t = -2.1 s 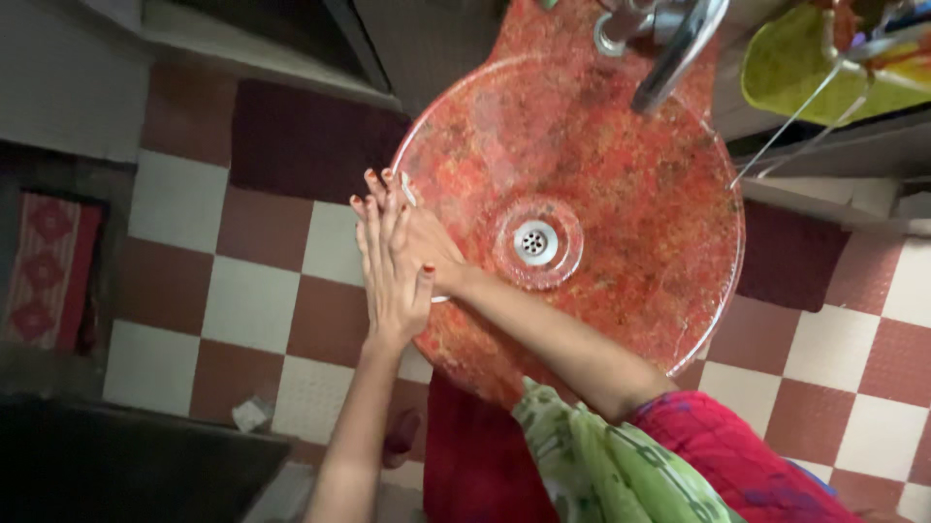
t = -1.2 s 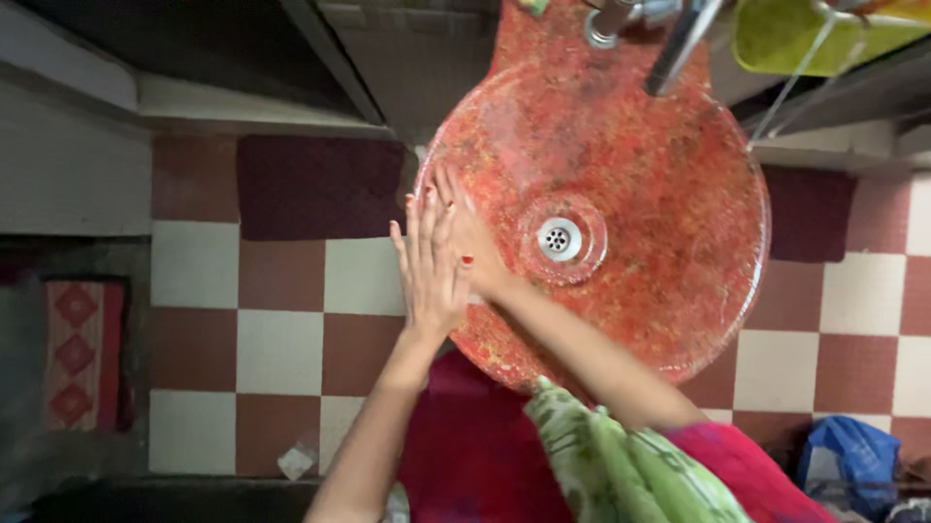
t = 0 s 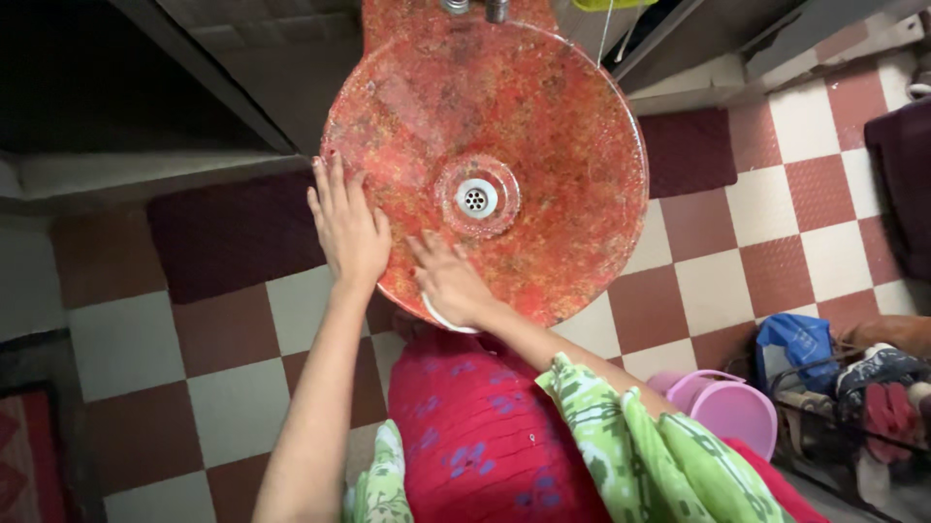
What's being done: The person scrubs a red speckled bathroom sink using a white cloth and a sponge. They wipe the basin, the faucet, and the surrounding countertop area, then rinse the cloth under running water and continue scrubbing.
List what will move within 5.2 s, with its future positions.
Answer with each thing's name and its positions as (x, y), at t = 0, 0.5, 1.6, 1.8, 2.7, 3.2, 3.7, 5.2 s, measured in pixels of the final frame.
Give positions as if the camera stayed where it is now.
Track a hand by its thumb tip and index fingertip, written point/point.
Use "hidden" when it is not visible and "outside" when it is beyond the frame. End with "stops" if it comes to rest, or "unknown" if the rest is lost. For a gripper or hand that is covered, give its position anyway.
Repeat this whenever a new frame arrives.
white cloth: (441, 315) (542, 271) (501, 252) (499, 254) (266, 148) (257, 57) outside (334, 20)
left hand: (378, 210)/(358, 173) (383, 219)/(362, 182) (421, 226)/(413, 180) (415, 211)/(405, 160) (229, 101)/(227, 63) (216, 59)/(210, 23) outside outside
right hand: (420, 274)/(416, 239) (533, 239)/(538, 211) (469, 219)/(473, 194) (477, 209)/(482, 194) (254, 118)/(285, 80) (264, 21)/outside outside (259, 16)/outside

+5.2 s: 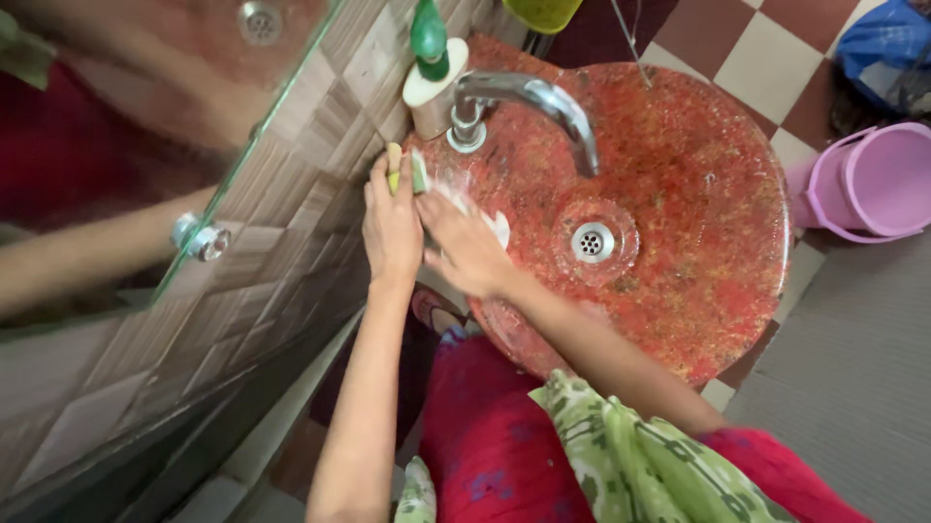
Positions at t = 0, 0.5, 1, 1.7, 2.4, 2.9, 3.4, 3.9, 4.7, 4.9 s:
white cloth: (477, 212) (465, 213) (441, 190) (485, 201) (473, 245) (492, 214) (479, 260) (489, 200) (505, 221) (606, 179)
white soap bottle with green pump: (433, 84) (433, 84) (433, 84) (463, 73) (539, 35) stops
yellow-green sponge with soap piece: (406, 173) (389, 178) (403, 172) (398, 168) (393, 164) (400, 183) (399, 183) (421, 175) (445, 180) (445, 180)
left hand: (411, 199)/(406, 154) (403, 190)/(394, 154) (409, 194)/(408, 166) (460, 124)/(430, 97) (401, 196)/(405, 164) (386, 197)/(391, 172) (405, 205)/(407, 182) (436, 208)/(435, 175) (453, 188)/(450, 161) (480, 151)/(471, 121)
right hand: (426, 254)/(422, 201) (433, 265)/(427, 209) (440, 233)/(430, 190) (461, 242)/(459, 203) (420, 196)/(415, 148) (416, 230)/(419, 171) (427, 298)/(425, 244) (489, 243)/(492, 188) (529, 240)/(506, 229) (625, 138)/(621, 127)

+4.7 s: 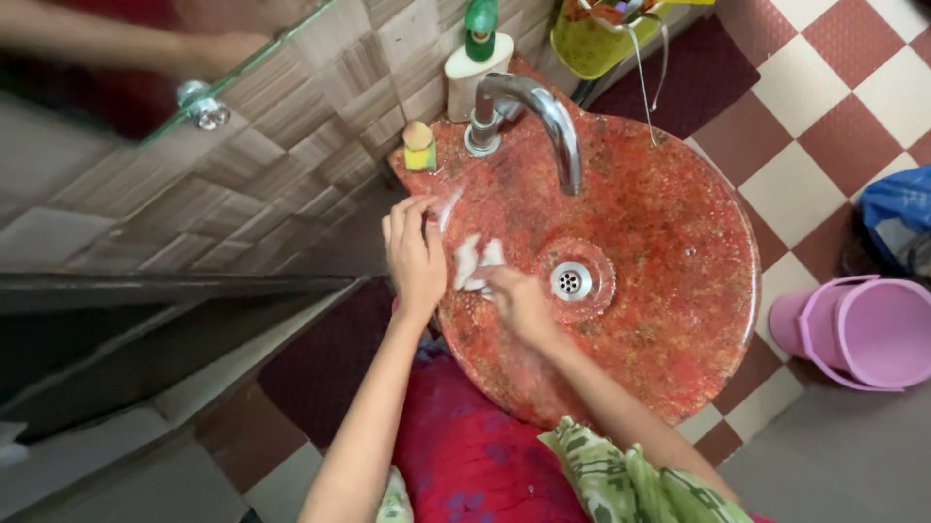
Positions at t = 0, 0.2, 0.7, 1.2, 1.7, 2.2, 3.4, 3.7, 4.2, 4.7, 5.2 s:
white cloth: (477, 264) (570, 245) (533, 218) (532, 153) (530, 240) (528, 235) (536, 253) (529, 292) (525, 291) (513, 301) (507, 251)
left hand: (431, 222)/(434, 198) (461, 195)/(458, 168) (494, 166)/(511, 102) (499, 194)/(520, 140) (500, 206)/(516, 148) (503, 202)/(517, 142) (498, 202)/(514, 148) (499, 204)/(515, 149) (499, 204)/(511, 147) (492, 204)/(504, 145) (484, 200)/(490, 135)
right hand: (496, 287)/(476, 272) (592, 213)/(590, 202) (524, 98)/(541, 116) (512, 148)/(546, 168) (541, 142)/(545, 169) (539, 143)/(538, 175) (568, 217)/(540, 237) (552, 227)/(552, 262) (555, 280)/(530, 273) (519, 311)/(508, 295) (491, 147)/(503, 131)

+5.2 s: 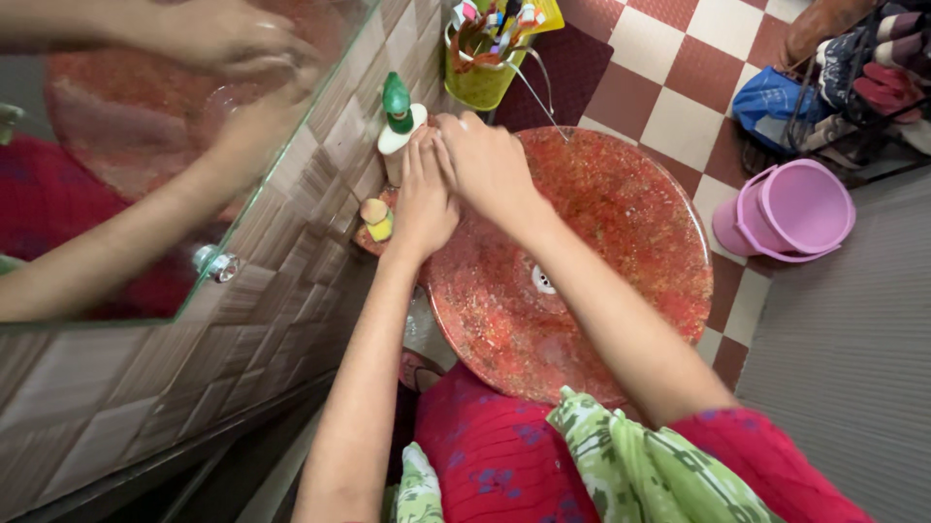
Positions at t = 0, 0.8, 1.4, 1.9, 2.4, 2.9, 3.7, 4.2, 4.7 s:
white cloth: (487, 233) (442, 140) (436, 152) (450, 153) (496, 200) (471, 196) (482, 209) (494, 225) (490, 212)
left hand: (448, 190)/(434, 129) (396, 203)/(386, 155) (440, 205)/(423, 140) (439, 199)/(426, 138) (444, 199)/(429, 139) (445, 194)/(424, 141) (442, 198)/(428, 135) (428, 184)/(416, 132) (435, 179)/(408, 130)
right hand: (437, 139)/(445, 121) (426, 160)/(430, 138) (429, 177)/(446, 177) (442, 170)/(458, 160) (482, 203)/(494, 178) (455, 153)/(460, 202) (474, 156)/(482, 211) (479, 217)/(489, 197) (457, 235)/(475, 235)

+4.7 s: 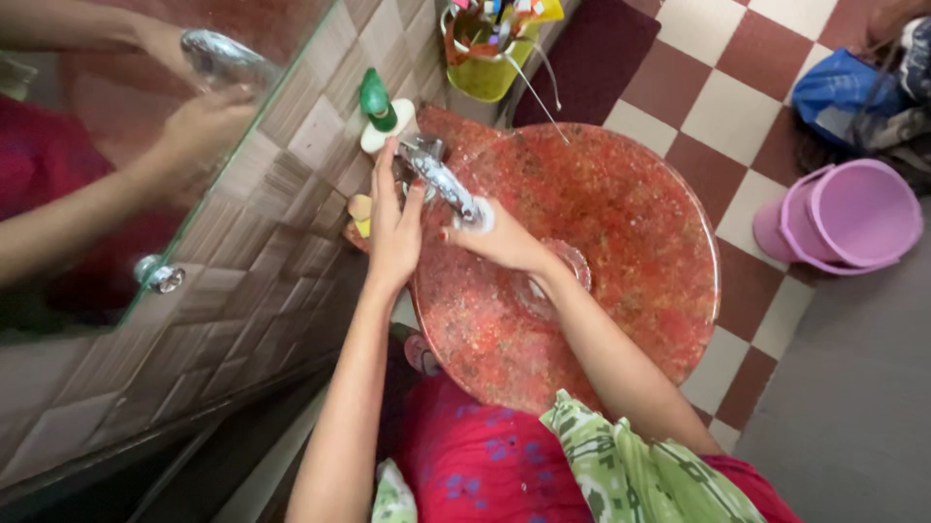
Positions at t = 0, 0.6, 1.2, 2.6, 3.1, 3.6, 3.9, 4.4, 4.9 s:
white cloth: (479, 215) (450, 170) (426, 132) (443, 39) (456, 75) (454, 92) (438, 154) (411, 146) (390, 127)
white soap bottle with green pump: (386, 126) (386, 126) (386, 126) outside (394, 20) (393, 23) (393, 9) stops
left hand: (420, 186)/(391, 139) (400, 186)/(382, 130) (343, 150)/(332, 121) (332, 162)/(325, 130) (363, 153)/(349, 116) (385, 154)/(372, 112) (386, 156)/(381, 121) (388, 159)/(382, 135) (379, 157)/(375, 134)
right hand: (446, 240)/(465, 239) (424, 134)/(415, 115) (427, 133)/(431, 115) (402, 65)/(406, 17) (416, 76)/(441, 53) (425, 99)/(448, 63) (447, 152)/(455, 132) (403, 145)/(417, 141) (392, 136)/(390, 107)

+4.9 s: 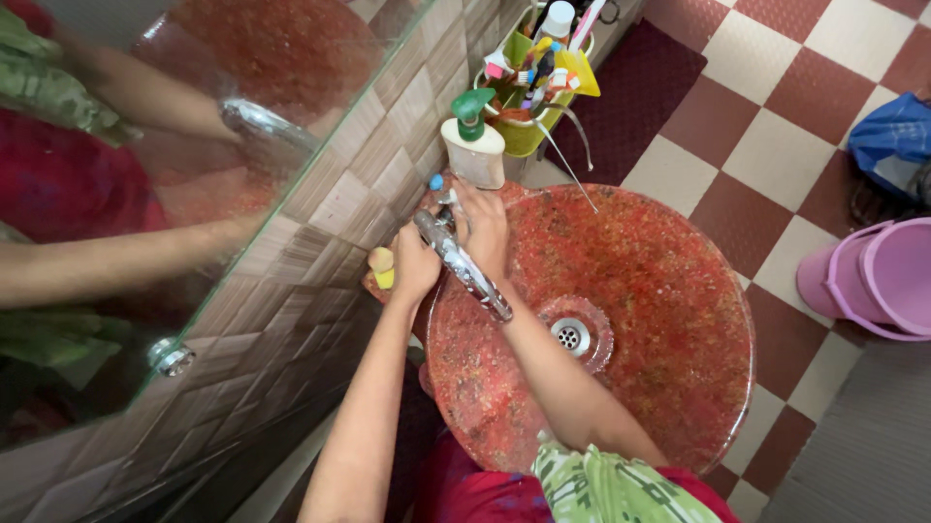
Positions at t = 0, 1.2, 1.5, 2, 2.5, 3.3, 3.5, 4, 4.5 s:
white cloth: (454, 203) (492, 230) (502, 236) (483, 231) (463, 209) (469, 214) (479, 217) (501, 177) (487, 179)
white soap bottle with green pump: (474, 150) (474, 150) (474, 150) (474, 150) (474, 150) (474, 150) (474, 150) (464, 134) (435, 144)
right hand: (456, 212)/(455, 186) (456, 214)/(446, 206) (496, 238)/(510, 216) (492, 236)/(495, 220) (466, 211)/(460, 194) (479, 232)/(485, 190) (482, 225)/(480, 192) (496, 177)/(513, 154) (479, 183)/(490, 154)

